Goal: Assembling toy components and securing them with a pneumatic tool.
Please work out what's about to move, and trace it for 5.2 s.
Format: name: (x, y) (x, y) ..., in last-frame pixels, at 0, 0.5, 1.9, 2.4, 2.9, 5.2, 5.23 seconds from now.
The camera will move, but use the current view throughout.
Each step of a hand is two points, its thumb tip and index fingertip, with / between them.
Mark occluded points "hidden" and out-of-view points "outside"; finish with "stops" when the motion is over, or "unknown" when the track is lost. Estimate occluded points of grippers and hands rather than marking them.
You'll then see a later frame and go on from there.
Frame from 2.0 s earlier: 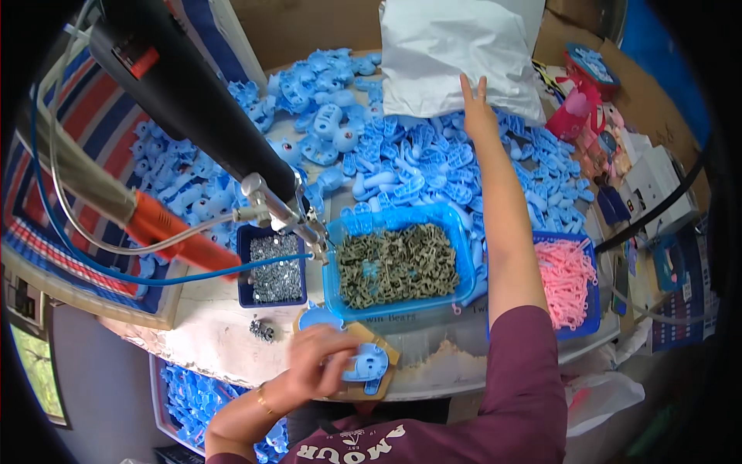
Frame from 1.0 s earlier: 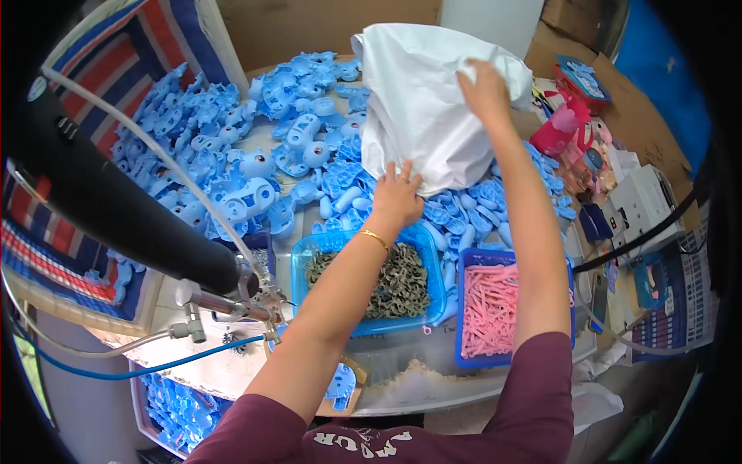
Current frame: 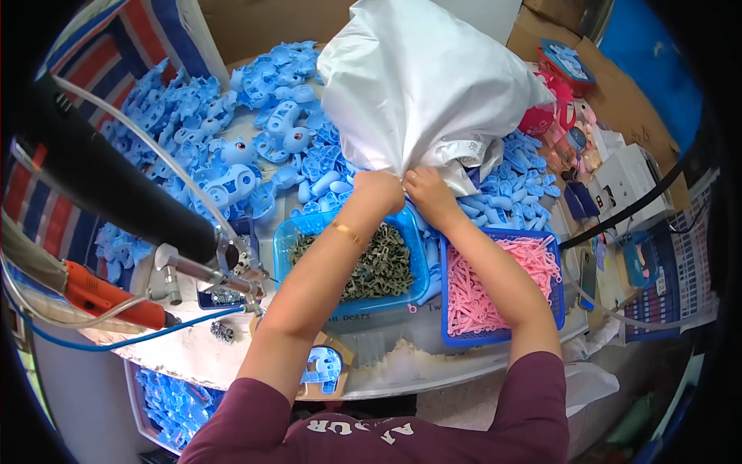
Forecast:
large white plastic bag: (424, 90) (428, 94) (423, 66) (470, 76) (388, 59) (478, 95) (478, 98)
left hand: (406, 191)/(392, 178) (366, 74)/(352, 50) (484, 117)/(408, 76) (393, 96)/(350, 83) (364, 104)/(332, 85) (393, 50)/(372, 37) (400, 46)/(375, 31)

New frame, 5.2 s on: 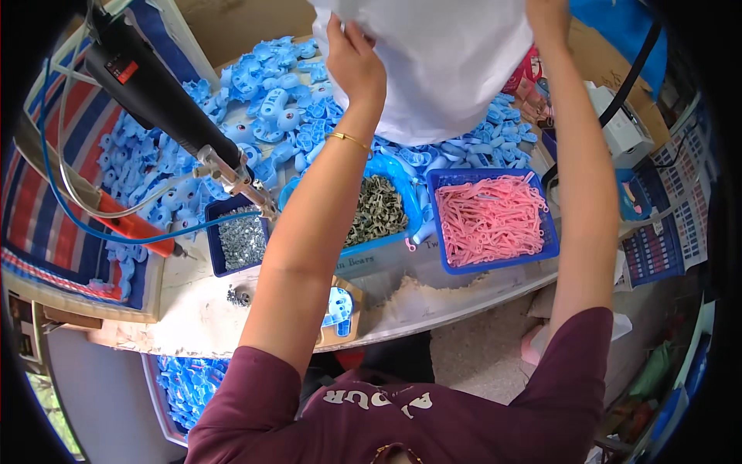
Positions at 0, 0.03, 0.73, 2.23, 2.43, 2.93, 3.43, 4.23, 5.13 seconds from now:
large white plastic bag: (435, 56) (435, 58) (419, 64) (414, 24) (411, 22) (398, 23) (451, 67) (581, 262) (443, 234)
left hand: (352, 27)/(334, 21) (358, 23)/(337, 16) (407, 97)/(374, 65) (402, 104)/(349, 76) (405, 93)/(348, 70) (391, 141)/(351, 108) (326, 237)/(312, 238) (335, 209)/(393, 179) outside
right hand: outside outside (491, 27)/(493, 27) outside outside outside unknown

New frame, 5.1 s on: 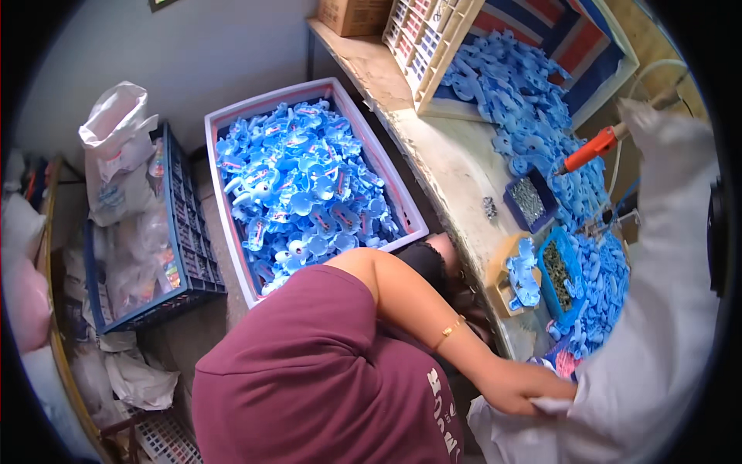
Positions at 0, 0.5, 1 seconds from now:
large white plastic bag: (649, 313) (578, 172) (194, 130)
left hand: (536, 418)/(565, 410) (507, 311)/(529, 304) (76, 196)/(71, 190)

